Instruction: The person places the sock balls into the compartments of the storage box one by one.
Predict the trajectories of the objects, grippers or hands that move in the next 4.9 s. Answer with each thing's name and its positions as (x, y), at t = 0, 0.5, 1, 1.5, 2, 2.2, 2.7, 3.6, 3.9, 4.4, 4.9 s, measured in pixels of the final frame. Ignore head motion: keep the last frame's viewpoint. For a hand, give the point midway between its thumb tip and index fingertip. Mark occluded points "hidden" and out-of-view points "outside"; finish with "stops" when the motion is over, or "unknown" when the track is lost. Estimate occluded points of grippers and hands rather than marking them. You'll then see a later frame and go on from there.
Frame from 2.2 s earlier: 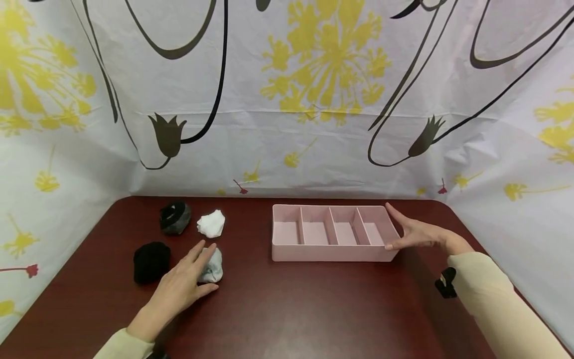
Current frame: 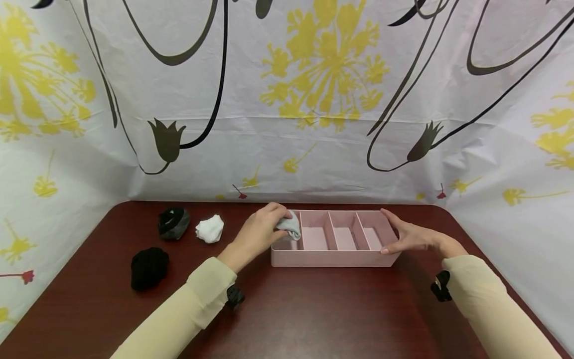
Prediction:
light gray sock ball: (287, 225) (291, 236) (291, 238) (291, 237) (282, 234) stops
black sock ball: (150, 268) (150, 268) (150, 268) (150, 268) (150, 268) (150, 268) (150, 268) (153, 265) (154, 263) (212, 239) (287, 223)
left hand: (295, 226) (299, 234) (300, 238) (301, 236) (290, 236) (276, 237) (211, 247) (168, 263) (169, 261) (224, 239) (299, 222)

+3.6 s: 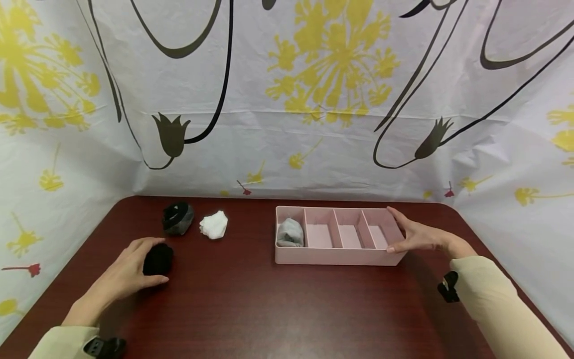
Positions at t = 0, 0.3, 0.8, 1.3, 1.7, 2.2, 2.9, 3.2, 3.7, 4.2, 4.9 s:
black sock ball: (157, 261) (158, 260) (216, 236) (292, 220) (322, 221) (325, 227) (327, 230) (328, 232) (327, 233) (326, 233) (321, 233)
left hand: (172, 259) (174, 256) (228, 236) (304, 220) (334, 221) (337, 228) (335, 236) (334, 236) (335, 236) (340, 230) (310, 230)

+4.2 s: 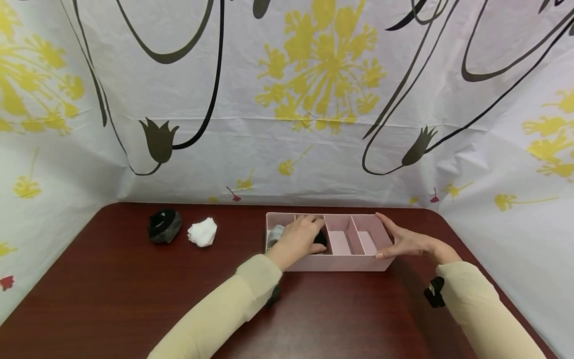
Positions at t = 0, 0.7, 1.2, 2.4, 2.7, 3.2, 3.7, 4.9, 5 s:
white sock ball: (202, 232) (202, 232) (202, 232) (208, 232) (208, 232) (215, 229) (242, 221) (334, 228) (338, 229)
left hand: (331, 235) (301, 235) (235, 227) (217, 229) (217, 228) (224, 225) (251, 216) (343, 224) (347, 225)

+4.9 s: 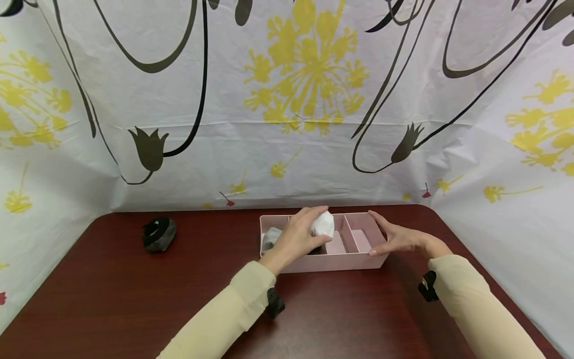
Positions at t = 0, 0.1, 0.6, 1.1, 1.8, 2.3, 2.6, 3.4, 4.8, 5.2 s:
white sock ball: (323, 225) (327, 226) (341, 231) (343, 236) (342, 240) (340, 242) (340, 243) (333, 239) stops
left hand: (335, 222) (339, 223) (349, 230) (351, 236) (346, 243) (343, 244) (343, 245) (347, 236) (212, 223) (194, 223)

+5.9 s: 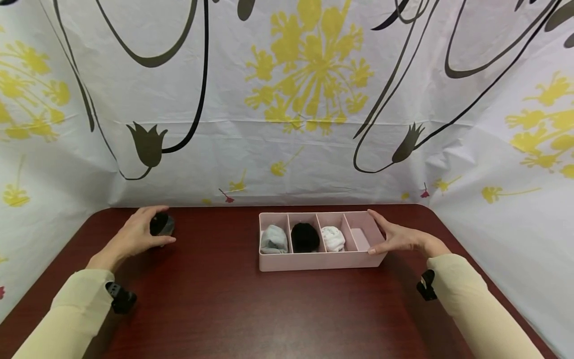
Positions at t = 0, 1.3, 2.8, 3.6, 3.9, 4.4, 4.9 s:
black and dark gray sock ball: (161, 226) (164, 228) (259, 211) (331, 214) (346, 215) (366, 218) (369, 224)
left hand: (177, 224) (171, 227) (265, 209) (338, 212) (353, 213) (372, 218) (377, 223)

